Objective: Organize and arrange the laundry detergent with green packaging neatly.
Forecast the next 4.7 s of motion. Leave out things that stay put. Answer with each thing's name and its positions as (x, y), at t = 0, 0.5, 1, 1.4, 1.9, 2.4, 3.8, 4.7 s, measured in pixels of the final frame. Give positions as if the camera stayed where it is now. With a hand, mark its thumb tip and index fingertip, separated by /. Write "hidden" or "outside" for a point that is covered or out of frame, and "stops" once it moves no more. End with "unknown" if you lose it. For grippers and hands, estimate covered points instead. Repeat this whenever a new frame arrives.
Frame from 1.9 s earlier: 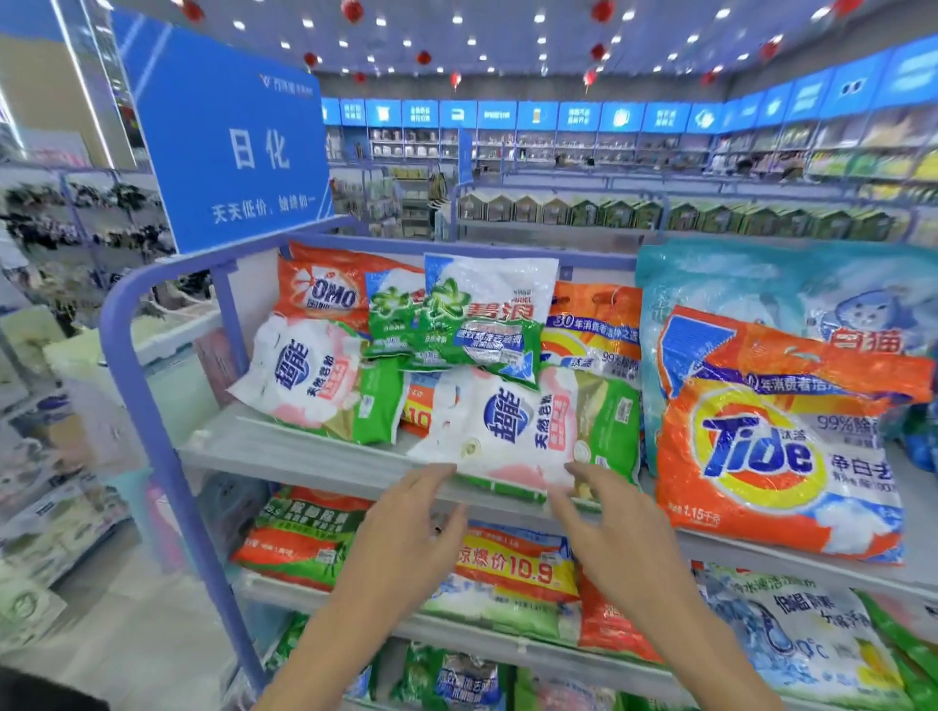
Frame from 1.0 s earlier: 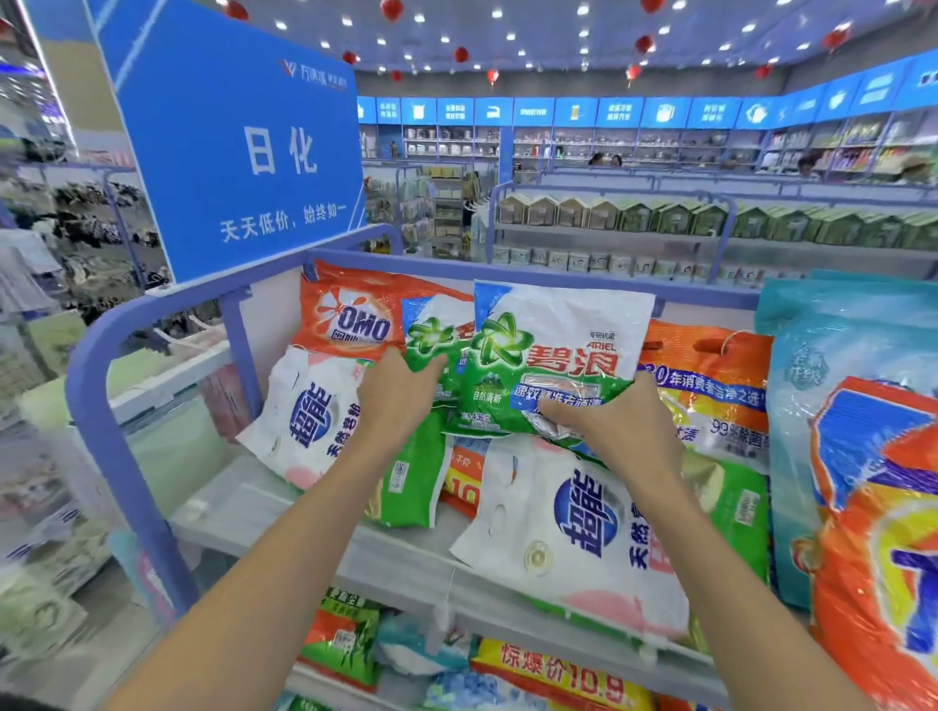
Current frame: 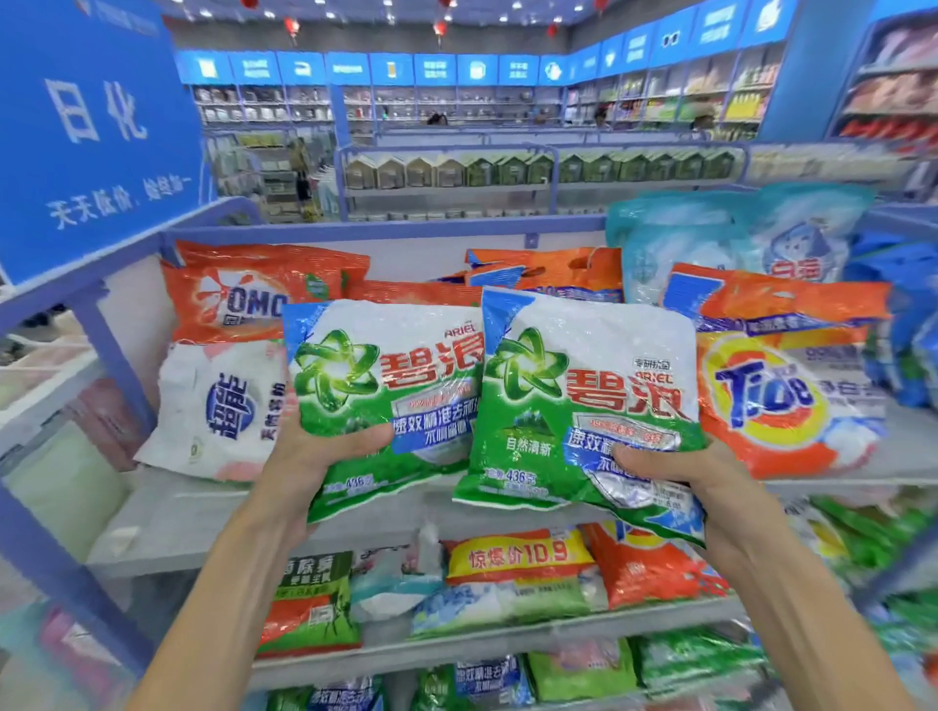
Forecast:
green and white Ariel detergent bag: (390, 399) (929, 524) outside outside outside outside outside hidden
green and white Ariel detergent bag: (586, 410) outside outside outside outside outside outside (906, 363)
left hand: (405, 449)/(386, 392) (865, 560)/(775, 474) outside outside outside outside outside outside
right hand: (631, 498)/(612, 437) outside outside outside outside outside outside outside

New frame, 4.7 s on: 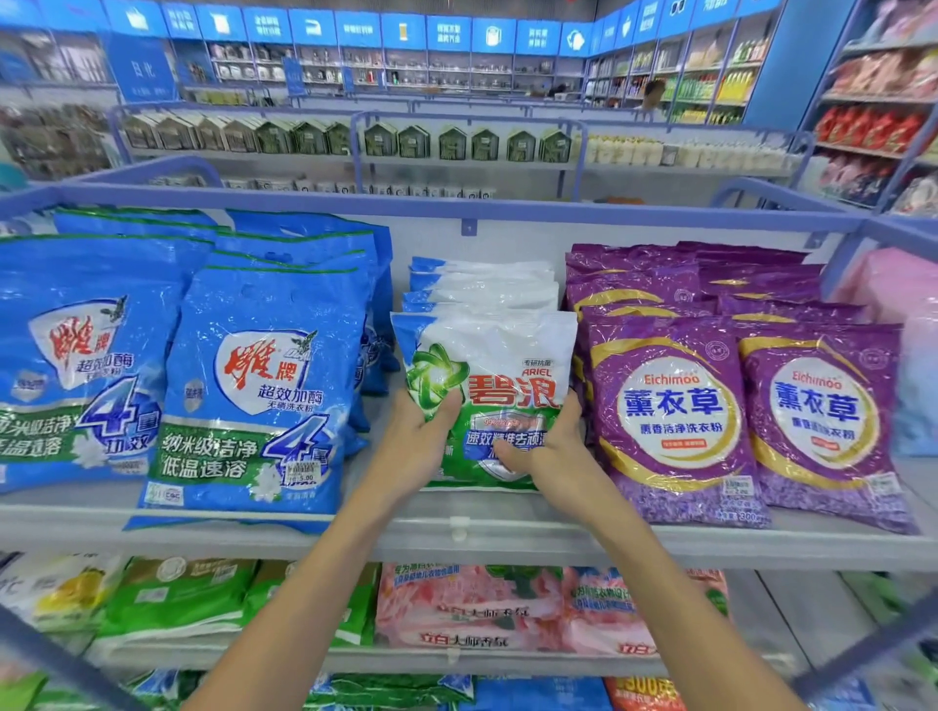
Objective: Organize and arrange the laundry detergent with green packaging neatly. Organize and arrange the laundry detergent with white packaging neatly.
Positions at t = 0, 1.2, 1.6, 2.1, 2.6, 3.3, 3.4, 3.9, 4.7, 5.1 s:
green and white Ariel detergent bag: (487, 396) (514, 364) stops
left hand: (459, 386)/(448, 379) outside/(56, 651) outside outside outside outside outside outside outside outside
right hand: (488, 446)/(554, 389) (182, 676)/(251, 577) outside outside outside outside outside outside outside outside

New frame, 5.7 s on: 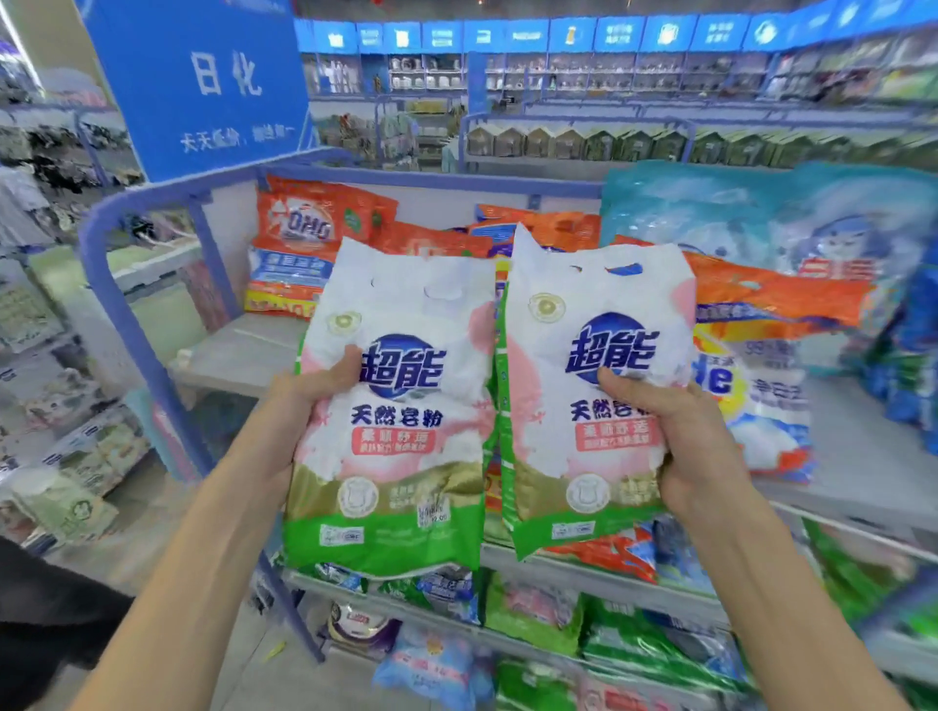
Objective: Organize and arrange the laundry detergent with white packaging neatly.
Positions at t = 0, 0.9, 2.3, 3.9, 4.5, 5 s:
white Chaoneng soap powder bag: (393, 410) outside outside outside (927, 572) outside
white Chaoneng soap powder bag: (598, 388) outside outside outside outside outside
left hand: (374, 358)/(391, 351) outside outside outside/(912, 549) (931, 550)/(895, 534) outside
right hand: (608, 395)/(607, 366) outside outside outside outside outside

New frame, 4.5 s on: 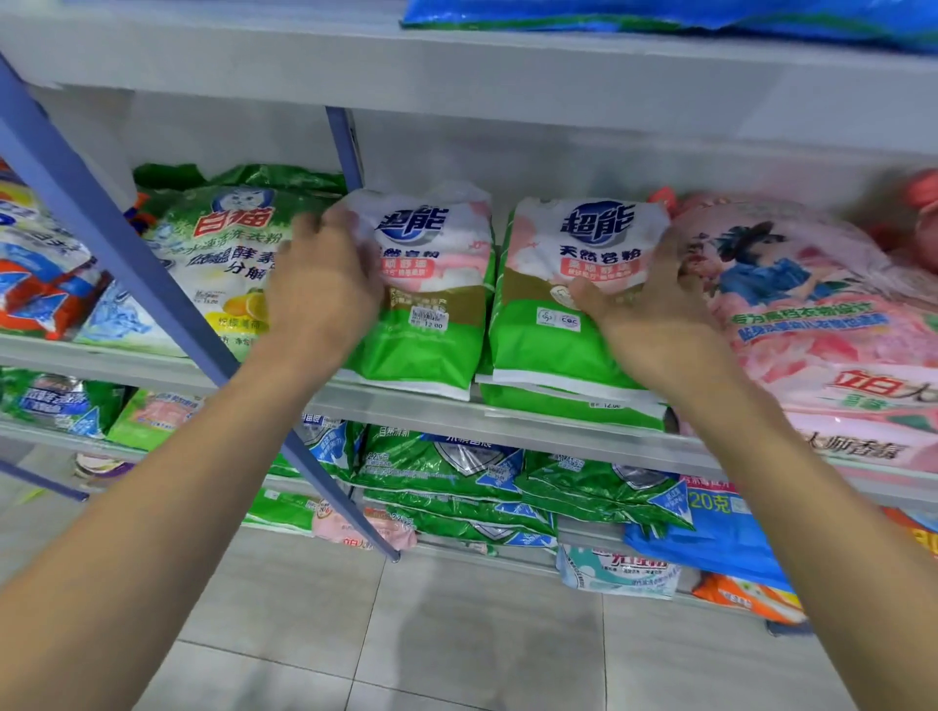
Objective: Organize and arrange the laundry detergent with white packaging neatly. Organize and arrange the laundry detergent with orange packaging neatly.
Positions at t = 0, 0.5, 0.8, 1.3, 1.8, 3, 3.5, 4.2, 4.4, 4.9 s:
white Chaoneng soap powder bag: (418, 290) (407, 272) (408, 265) (408, 272) (402, 268) (389, 265) (389, 265) (389, 265) (389, 265) hidden
left hand: (374, 244)/(361, 235) (397, 311)/(403, 250) (411, 318)/(402, 253) (368, 365)/(395, 274) (350, 360)/(386, 257) outside/(187, 465) unknown
right hand: (567, 280)/(649, 236) (569, 361)/(559, 265) (571, 368)/(554, 273) (558, 385)/(560, 292) (550, 383)/(548, 296) (276, 694)/(401, 438) unknown

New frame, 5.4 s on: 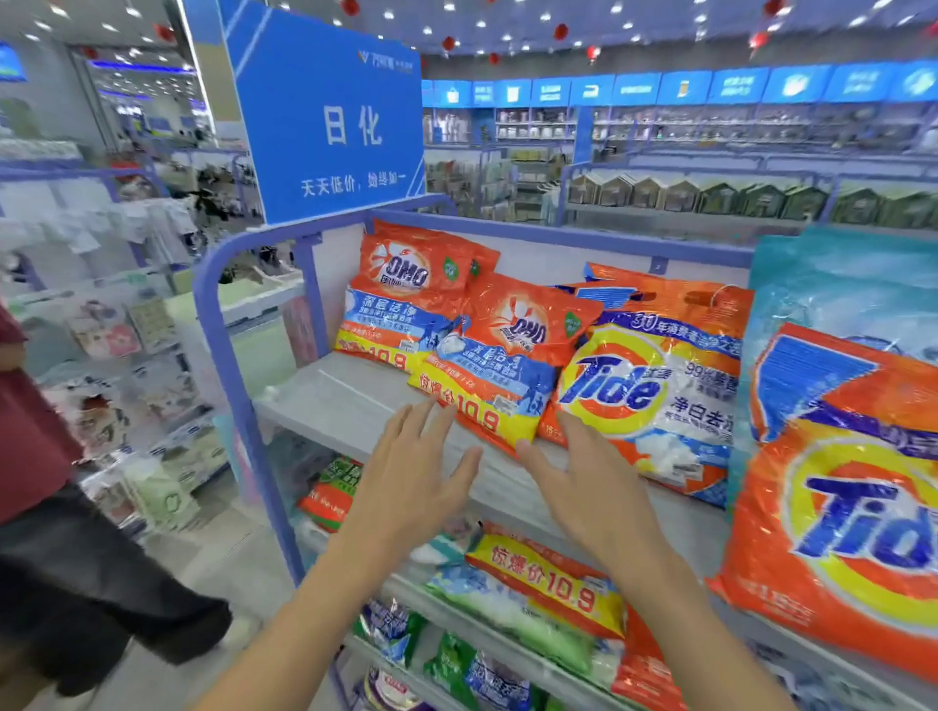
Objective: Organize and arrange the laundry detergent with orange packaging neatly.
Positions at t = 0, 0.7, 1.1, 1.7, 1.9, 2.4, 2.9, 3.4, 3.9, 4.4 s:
orange OMO detergent bag: (503, 361) (496, 352) (471, 372) (484, 351) (450, 334) (386, 315) stops
left hand: (479, 448)/(451, 402) (468, 347)/(451, 363) (441, 362)/(442, 351) (439, 354)/(442, 347) (406, 316)/(410, 323) (348, 297)/(350, 306) (357, 319)/(342, 300) (368, 329)/(345, 295) (510, 380)/(501, 351) (613, 412)/(595, 365)
right hand: (521, 440)/(543, 408) (474, 365)/(523, 399) (481, 386)/(504, 384) (488, 350)/(509, 351) (459, 325)/(466, 327) (391, 303)/(407, 317) (396, 347)/(407, 334) (408, 369)/(424, 346) (604, 445)/(634, 422) (645, 466)/(692, 442)

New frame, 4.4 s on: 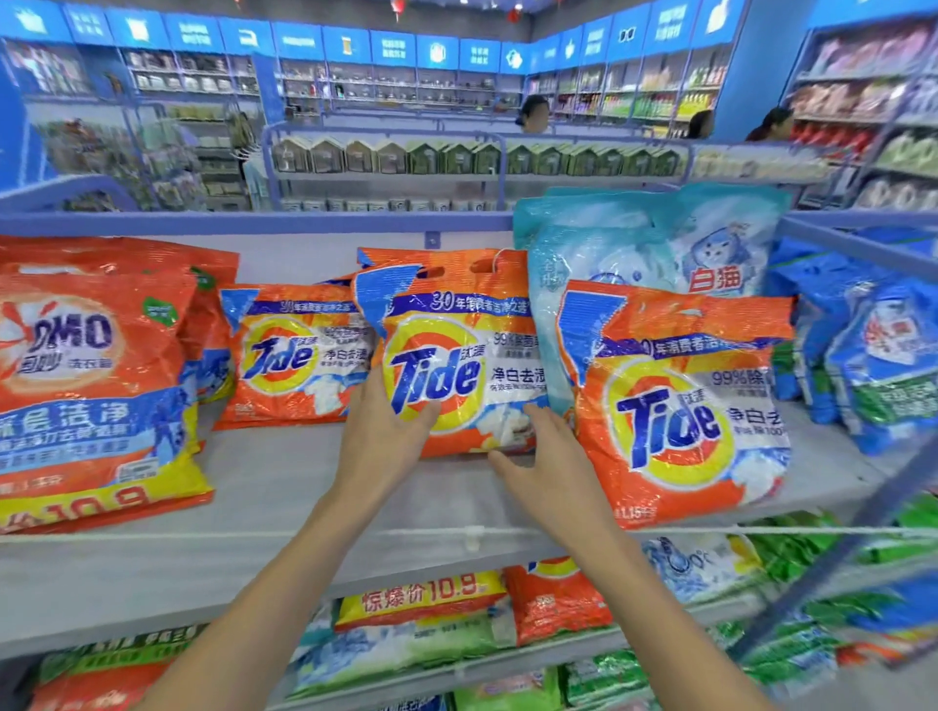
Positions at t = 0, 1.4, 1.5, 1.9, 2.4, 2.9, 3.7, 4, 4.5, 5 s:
large orange Tide detergent bag: (679, 403) (665, 393) (643, 391) (468, 369) (471, 391) stops
teal White Cat detergent pouch: (594, 279) (594, 279) (594, 279) (594, 279) (594, 279) (594, 279) (594, 279) (624, 340) (636, 327) (727, 302)
left hand: (445, 406)/(406, 362) (591, 386)/(588, 399) (547, 372)/(553, 399) (359, 334)/(375, 371) (369, 327)/(383, 364) (358, 315)/(375, 340) (523, 394)/(480, 354) (624, 367)/(589, 339) (649, 361)/(577, 322) (686, 363)/(681, 333)
right hand: (493, 448)/(518, 407) (717, 379)/(683, 393) (685, 375)/(661, 386) (528, 333)/(506, 348) (533, 313)/(518, 327) (538, 304)/(536, 327) (643, 371)/(658, 353) (656, 361)/(651, 352) (681, 356)/(680, 335) (754, 330)/(762, 319)

